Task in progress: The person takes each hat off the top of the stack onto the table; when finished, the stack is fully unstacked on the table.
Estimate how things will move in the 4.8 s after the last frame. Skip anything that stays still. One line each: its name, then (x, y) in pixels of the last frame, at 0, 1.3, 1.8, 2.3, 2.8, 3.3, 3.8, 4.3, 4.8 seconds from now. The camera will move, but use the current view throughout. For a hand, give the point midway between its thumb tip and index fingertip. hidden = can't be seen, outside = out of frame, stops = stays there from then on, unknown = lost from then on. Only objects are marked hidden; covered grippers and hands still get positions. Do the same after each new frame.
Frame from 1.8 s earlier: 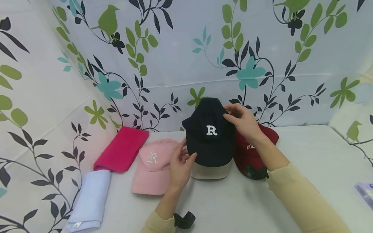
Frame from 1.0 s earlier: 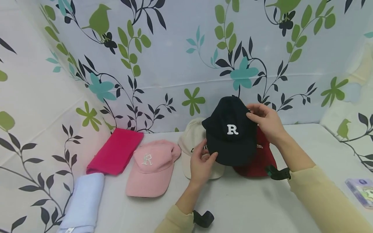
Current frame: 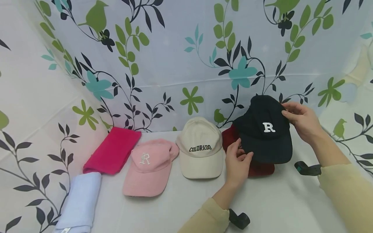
black cap with white R: (265, 130) (293, 136) (297, 137) (296, 145) (294, 146) stops
left hand: (243, 145) (274, 151) (280, 153) unknown
right hand: (277, 110) (303, 115) (306, 117) (304, 126) (303, 127) (303, 122) (296, 126) (291, 137) (287, 147)

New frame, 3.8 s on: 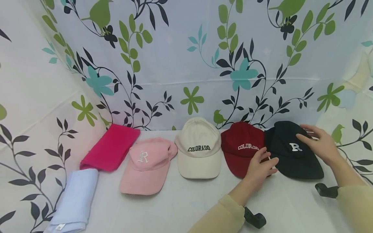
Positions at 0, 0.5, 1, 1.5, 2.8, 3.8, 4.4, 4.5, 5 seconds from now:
left hand: (268, 152) (258, 153) (244, 152) (223, 151) (172, 153) (156, 157) (139, 161) (136, 161) (124, 166)
right hand: (295, 130) (290, 139) (286, 150) (283, 152) (274, 140) (238, 132) (206, 134) (199, 134) (178, 138)

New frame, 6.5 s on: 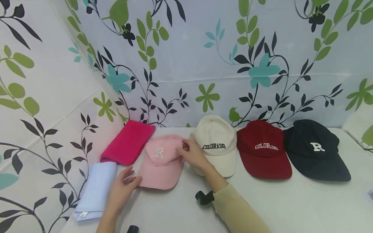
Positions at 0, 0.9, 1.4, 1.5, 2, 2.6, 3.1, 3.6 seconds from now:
pink cap with white R: (162, 161) (163, 160) (163, 156) (163, 155) (165, 151) stops
left hand: (134, 171) (139, 172) (140, 169) (141, 168) (145, 165) (148, 164) stops
right hand: (177, 143) (177, 138) (176, 133) (176, 132) (177, 128) (178, 128) (178, 130) (178, 131)

